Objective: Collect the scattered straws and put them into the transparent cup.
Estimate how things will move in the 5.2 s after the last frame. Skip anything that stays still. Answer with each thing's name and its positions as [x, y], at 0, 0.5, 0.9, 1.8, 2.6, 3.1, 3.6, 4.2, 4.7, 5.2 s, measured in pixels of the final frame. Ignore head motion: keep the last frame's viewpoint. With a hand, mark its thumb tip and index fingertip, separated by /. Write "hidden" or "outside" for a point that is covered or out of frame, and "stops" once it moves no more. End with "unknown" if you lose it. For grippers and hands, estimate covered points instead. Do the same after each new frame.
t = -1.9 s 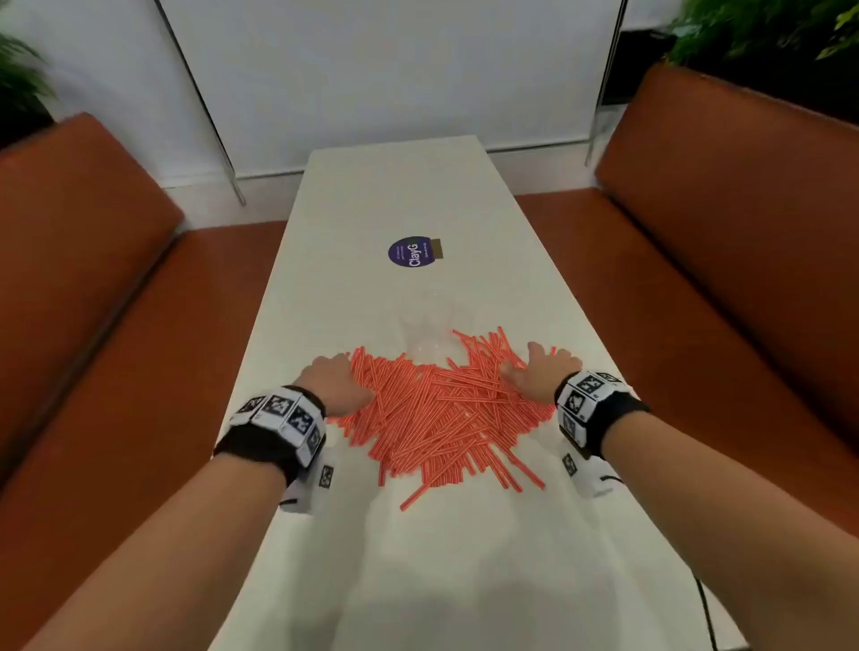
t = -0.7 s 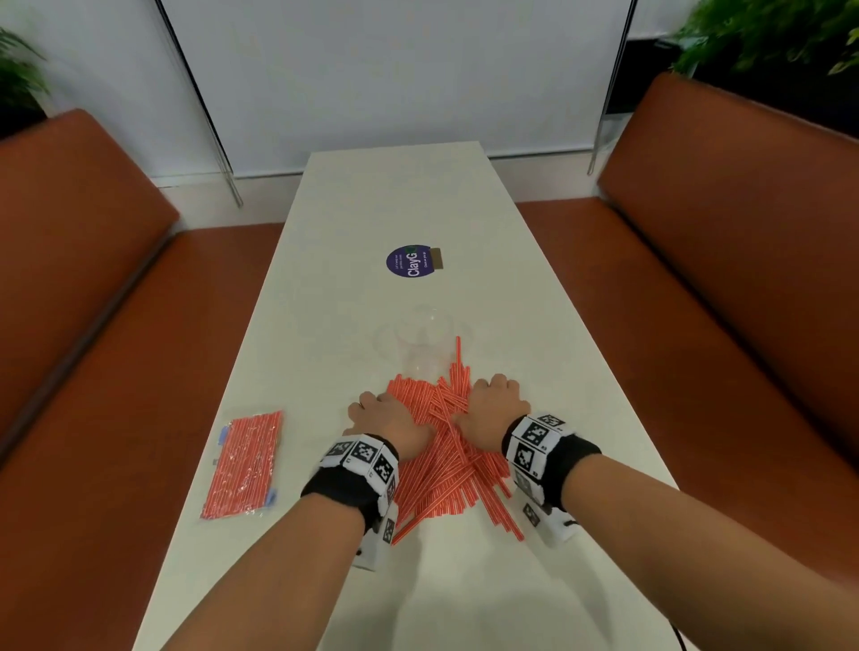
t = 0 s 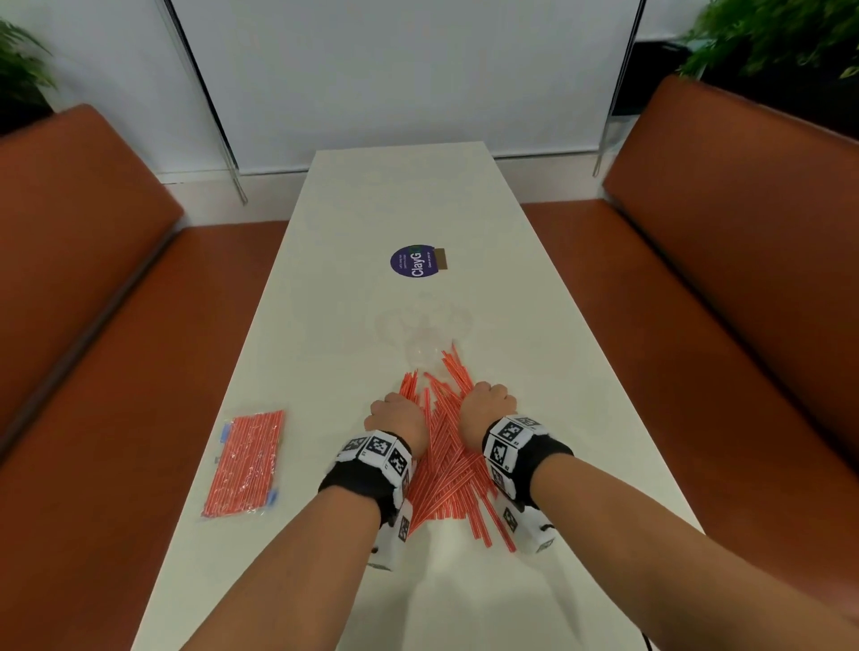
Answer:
small bunch of red straws: hidden [466, 382] [483, 299] [416, 277] [414, 301] [419, 291] hidden hidden hidden hidden
handful of red straws: hidden [385, 394] [373, 372] [345, 361] [350, 300] [388, 251] [409, 289] [407, 311] hidden hidden
left hand: [409, 428]/[387, 409] [382, 417]/[370, 406] [384, 393]/[369, 380] [350, 361]/[339, 351] [354, 295]/[347, 285] [396, 256]/[386, 236] [416, 289]/[390, 262] [412, 326]/[381, 277] [428, 439]/[383, 396] [443, 473]/[411, 422]
right hand: [474, 417]/[480, 403] [487, 410]/[492, 402] [477, 307]/[482, 307] [415, 268]/[417, 251] [417, 249]/[414, 248] [420, 301]/[429, 253] [405, 327]/[415, 270] [409, 357]/[405, 275] [453, 393]/[466, 366] [464, 448]/[474, 413]

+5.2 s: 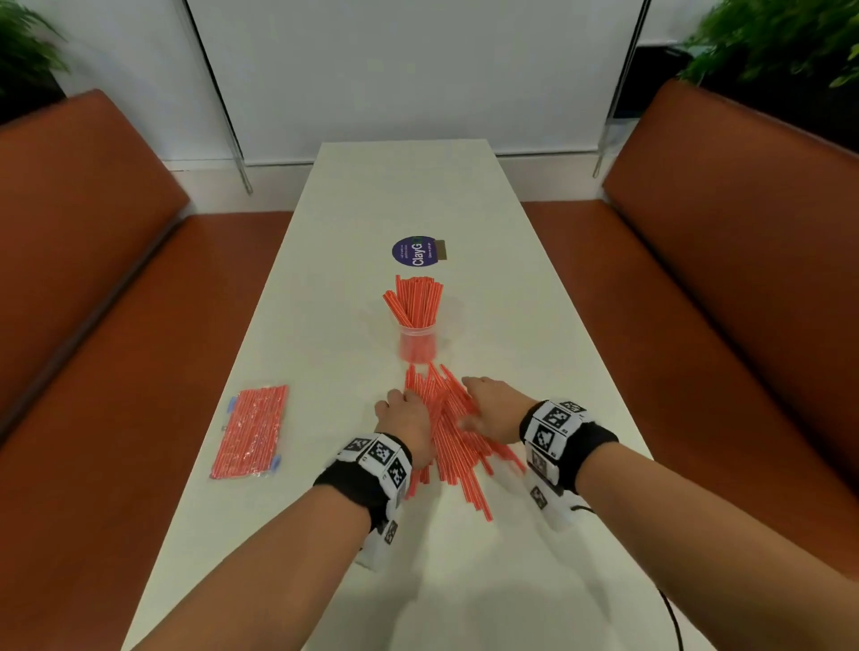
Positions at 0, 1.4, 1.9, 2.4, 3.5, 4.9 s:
bunch of red straws: hidden [478, 369] [452, 214] [429, 258] [415, 317] hidden
left hand: [436, 444]/[408, 398] [421, 396]/[415, 397] [442, 346]/[384, 309] [437, 325]/[389, 296] [444, 335]/[414, 295] [432, 333]/[407, 302]
right hand: [457, 422]/[467, 392] [469, 368]/[484, 365] [440, 214]/[447, 217] [420, 256]/[430, 243] [413, 280]/[404, 275] [417, 313]/[422, 276]

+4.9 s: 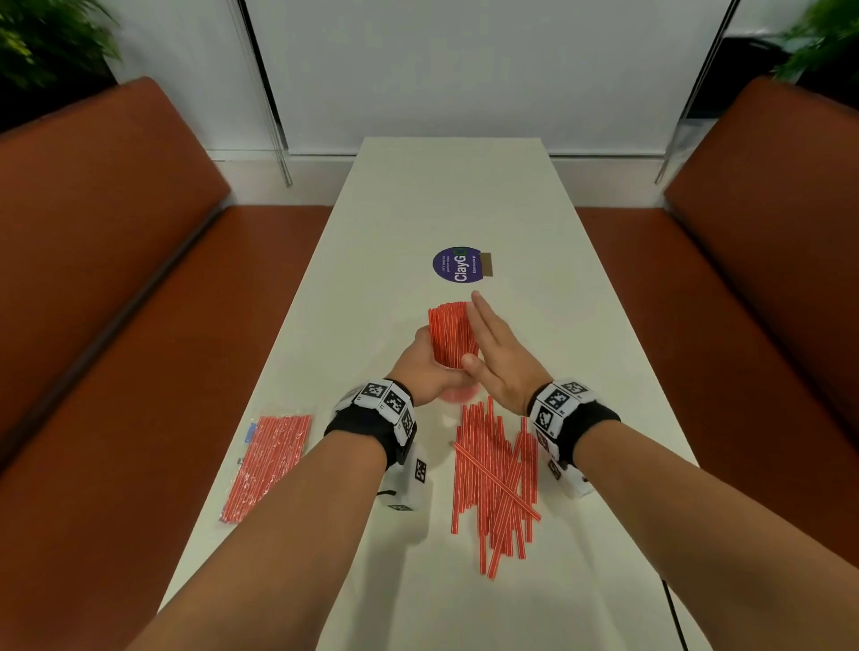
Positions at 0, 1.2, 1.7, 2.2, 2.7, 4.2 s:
pile of loose red straws: [494, 481] [496, 491] [493, 472] [500, 442] [542, 344] [454, 346]
left hand: [477, 375]/[449, 332] [478, 463]/[477, 465] [477, 474]/[486, 479] [441, 438]/[450, 451] [470, 381]/[394, 330] [488, 363]/[462, 328]
right hand: [462, 353]/[470, 305] [473, 479]/[504, 434] [483, 475]/[500, 460] [504, 458]/[511, 448] [532, 338]/[538, 336] [444, 295]/[436, 287]

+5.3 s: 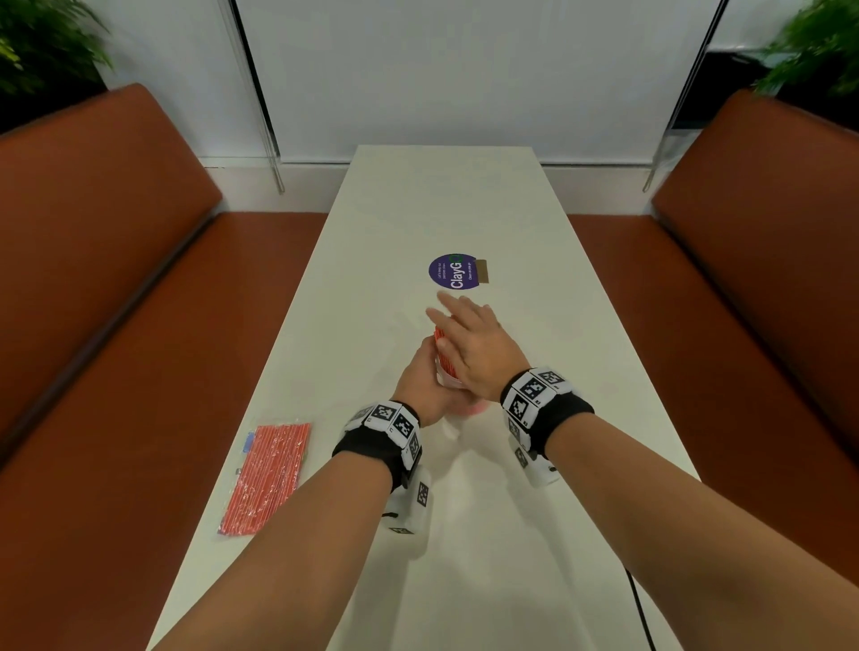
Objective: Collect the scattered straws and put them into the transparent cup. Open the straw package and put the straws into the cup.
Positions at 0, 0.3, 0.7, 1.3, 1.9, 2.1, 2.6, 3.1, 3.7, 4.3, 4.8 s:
pile of loose red straws: [447, 357] [445, 354] [453, 356] [467, 358] stops
clear plastic straw package: [266, 477] [266, 477] [266, 477] [276, 472] [340, 474] [371, 454] [439, 430] [462, 420] [462, 420] [467, 437] [467, 455]
pack-sized bundle of red straws: hidden hidden hidden hidden hidden hidden hidden hidden [456, 383] [476, 394] [512, 395]
left hand: [485, 400]/[456, 343] [490, 405]/[459, 349] [444, 407]/[412, 352] [272, 506]/[236, 486] [332, 496]/[341, 470] [358, 475]/[366, 468] [467, 411]/[429, 400] [480, 418]/[452, 392] [484, 400]/[477, 386] [478, 439]/[489, 437] [493, 495]/[454, 410]
right hand: [442, 340]/[432, 315] [439, 347]/[436, 310] [417, 344]/[425, 304] [306, 487]/[308, 470] [338, 506]/[312, 491] [352, 517]/[340, 484] [427, 485]/[423, 472] [443, 466]/[430, 437] [444, 447]/[449, 406] [454, 389]/[453, 377] [518, 352]/[512, 357]

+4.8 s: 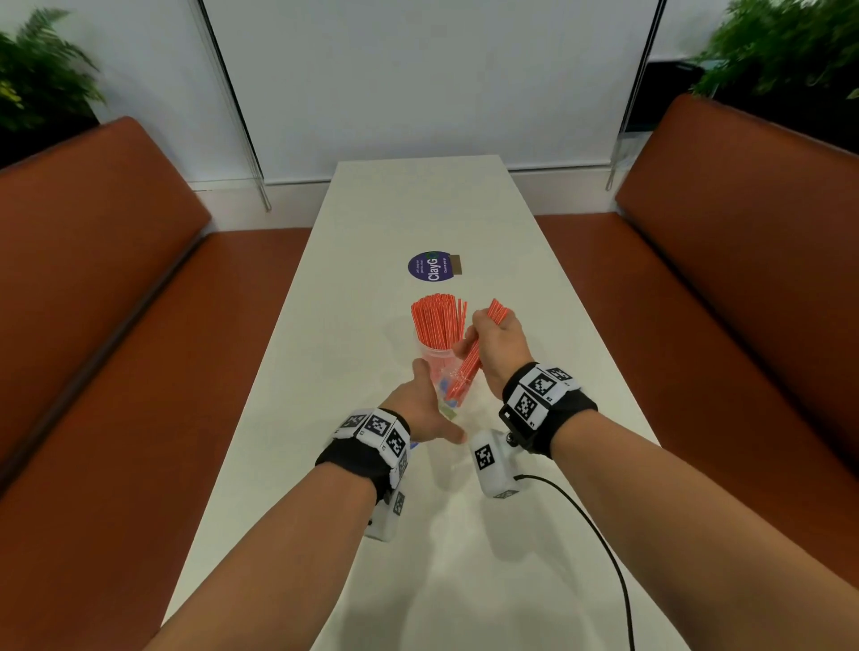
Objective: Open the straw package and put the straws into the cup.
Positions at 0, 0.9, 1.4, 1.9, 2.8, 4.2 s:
pack-sized bundle of red straws: [476, 352] [495, 293] [474, 283] [452, 319] [455, 324] [440, 330]
left hand: [465, 435]/[431, 373] [464, 373]/[405, 340] [469, 340]/[406, 302] [468, 349]/[435, 316] [466, 349]/[441, 322] [461, 358]/[438, 334]
right hand: [479, 315]/[474, 319] [501, 256]/[501, 258] [475, 256]/[482, 240] [440, 296]/[447, 283] [461, 327]/[465, 287] [434, 314]/[428, 288]

